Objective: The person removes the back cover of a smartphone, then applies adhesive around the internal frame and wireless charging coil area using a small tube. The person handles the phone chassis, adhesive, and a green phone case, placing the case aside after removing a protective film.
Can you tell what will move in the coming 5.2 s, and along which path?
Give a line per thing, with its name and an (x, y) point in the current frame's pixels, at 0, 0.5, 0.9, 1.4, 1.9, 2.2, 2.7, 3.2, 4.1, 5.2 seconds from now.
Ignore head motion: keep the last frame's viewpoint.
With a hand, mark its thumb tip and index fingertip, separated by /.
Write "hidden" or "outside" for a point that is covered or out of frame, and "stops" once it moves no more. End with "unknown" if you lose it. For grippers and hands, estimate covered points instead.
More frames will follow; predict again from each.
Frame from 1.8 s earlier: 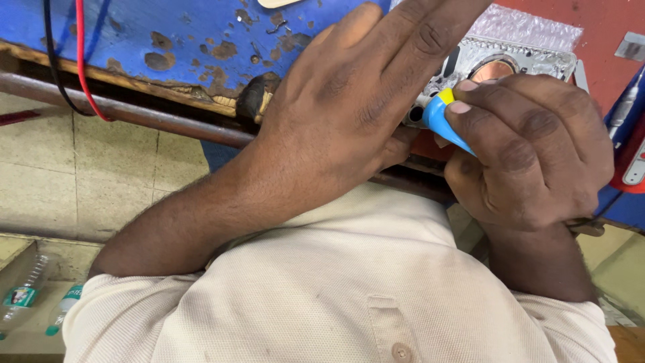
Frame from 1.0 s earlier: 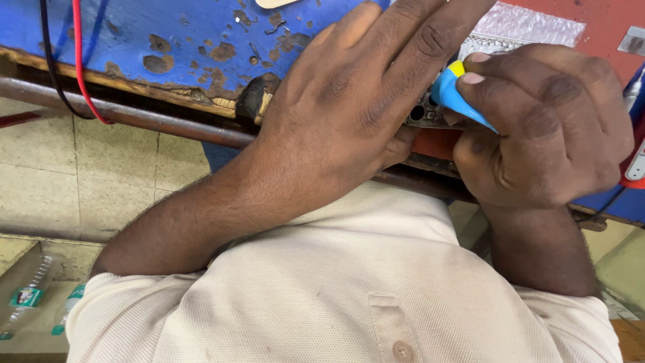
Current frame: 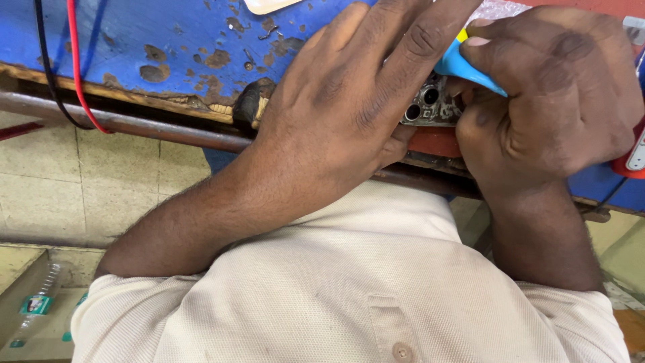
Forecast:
blue adhesive tube: (464, 65) (481, 57) (492, 59) (503, 66) (515, 73) (502, 92) (497, 107) (489, 124) (486, 132) (493, 105)
left hand: (395, 129)/(449, 14) (382, 133)/(435, 25) (387, 132)/(443, 18) (391, 131)/(447, 14) (391, 130)/(442, 10) (390, 132)/(438, 9) (387, 131)/(441, 9) (380, 133)/(429, 25) (394, 131)/(440, 18) (388, 129)/(431, 22)
right hand: (496, 71)/(486, 43) (506, 68)/(498, 43) (516, 68)/(505, 42) (528, 73)/(516, 50) (531, 88)/(520, 68) (525, 90)/(517, 72) (522, 104)/(511, 85) (516, 124)/(506, 104) (514, 128)/(498, 112) (515, 109)/(497, 94)

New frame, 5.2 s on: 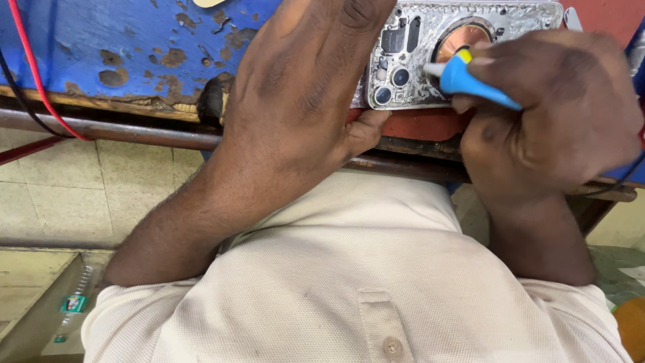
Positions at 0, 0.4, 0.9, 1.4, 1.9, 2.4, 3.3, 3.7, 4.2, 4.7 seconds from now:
blue adhesive tube: (470, 82) (478, 59) (487, 33) (504, 44) (524, 33) (538, 38) (579, 38) (575, 50) (574, 70) (544, 106)
left hand: (366, 117)/outside (370, 115)/outside (387, 125)/outside (388, 139)/outside (388, 136)/outside (388, 124)/outside (386, 116)/outside stops
right hand: (497, 85)/(471, 69) (520, 71)/(490, 43) (538, 48)/(512, 27) (536, 53)/(536, 32) (558, 40)/(558, 27) (587, 45)/(572, 30) (602, 70)/(598, 42) (604, 86)/(602, 51) (600, 89)/(604, 70) (575, 114)/(569, 99)

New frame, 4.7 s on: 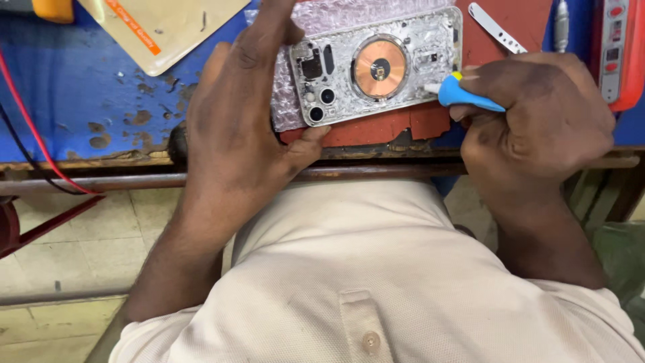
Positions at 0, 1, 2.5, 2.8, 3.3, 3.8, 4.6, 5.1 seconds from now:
blue adhesive tube: (464, 95) (478, 87) (454, 111) (481, 97) (486, 105) (430, 105) (383, 107) (381, 64)
left hand: (319, 129)/(282, 8) (318, 130)/(286, 14) (321, 128)/(286, 23) (319, 129)/(287, 35) (319, 129)/(287, 26) (311, 131)/(269, 28) (310, 137)/(261, 29) (308, 134)/(256, 25)
right hand: (498, 97)/(477, 85) (501, 105)/(482, 87) (484, 109)/(463, 102) (500, 110)/(477, 97) (516, 115)/(492, 96) (465, 115)/(434, 101) (411, 105)/(385, 101) (417, 71)/(384, 60)

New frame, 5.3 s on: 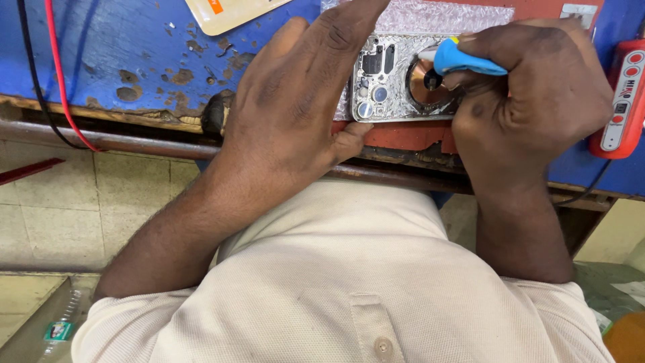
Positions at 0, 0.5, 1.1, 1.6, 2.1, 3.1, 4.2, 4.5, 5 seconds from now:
blue adhesive tube: (463, 61) (445, 105) (483, 118) (505, 95) (507, 62) (451, 55) (414, 84) (433, 86) (428, 107)
left hand: (364, 125)/(371, 6) (365, 127)/(369, 4) (368, 119)/(372, 0) (367, 119)/outside (367, 122)/outside (362, 121)/outside (362, 125)/(364, 0) (360, 128)/(363, 2) (357, 128)/(359, 7)
right hand: (485, 68)/(469, 53) (467, 106)/(455, 97) (504, 115)/(496, 107) (519, 104)/(518, 87) (525, 81)/(521, 59) (488, 78)/(467, 55) (459, 91)/(427, 77) (469, 101)/(445, 85) (458, 110)/(438, 99)

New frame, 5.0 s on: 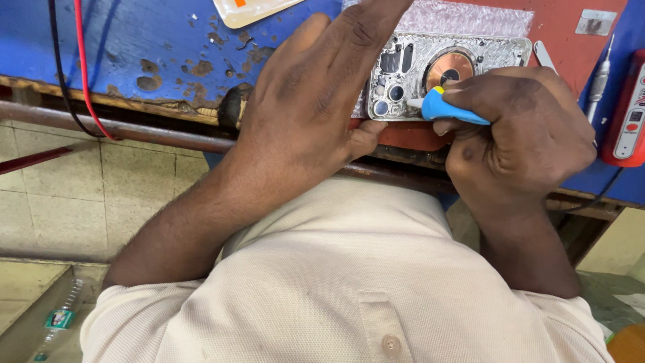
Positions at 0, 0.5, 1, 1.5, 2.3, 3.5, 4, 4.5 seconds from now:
blue adhesive tube: (447, 109) (450, 114) (442, 128) (440, 128) (444, 127) (496, 126) (517, 125) (538, 125)
left hand: (375, 127)/(392, 6) (379, 126)/(394, 11) (373, 121)/(386, 19) (365, 125)/(385, 22) (366, 129)/(392, 19) (371, 119)/(398, 14) (371, 118)/(404, 11) (374, 116)/(416, 4)
right hand: (477, 113)/(459, 101) (480, 120)/(457, 105) (462, 119)/(448, 114) (460, 113)/(446, 118) (474, 121)/(453, 118) (507, 117)/(507, 117) (535, 121)/(528, 116) (552, 128)/(551, 115)

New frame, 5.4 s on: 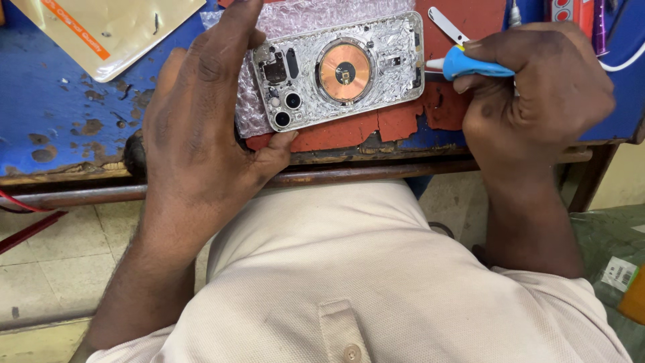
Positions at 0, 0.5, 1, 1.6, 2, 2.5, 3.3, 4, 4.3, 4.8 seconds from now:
blue adhesive tube: (470, 67) (472, 38) (469, 18) (477, 37) (572, 30) (540, 48) (418, 168) (412, 158) (414, 152) (409, 146)
small white tube cap with pin: hidden hidden hidden hidden hidden outside (338, 312) (348, 259) (350, 257) (345, 235)
left hand: (294, 133)/(244, 19) (294, 136)/(247, 21) (297, 133)/(249, 20) (294, 135)/(242, 6) (265, 136)/outside (25, 151)/(5, 90) unknown
right hand: (499, 56)/(508, 35) (511, 25)/outside (518, 8)/outside (523, 24)/outside (539, 41)/(562, 7) (522, 91)/(549, 40) (452, 185)/(432, 127) (442, 172)/(425, 115) (445, 168)/(425, 111) (439, 158)/(420, 106)

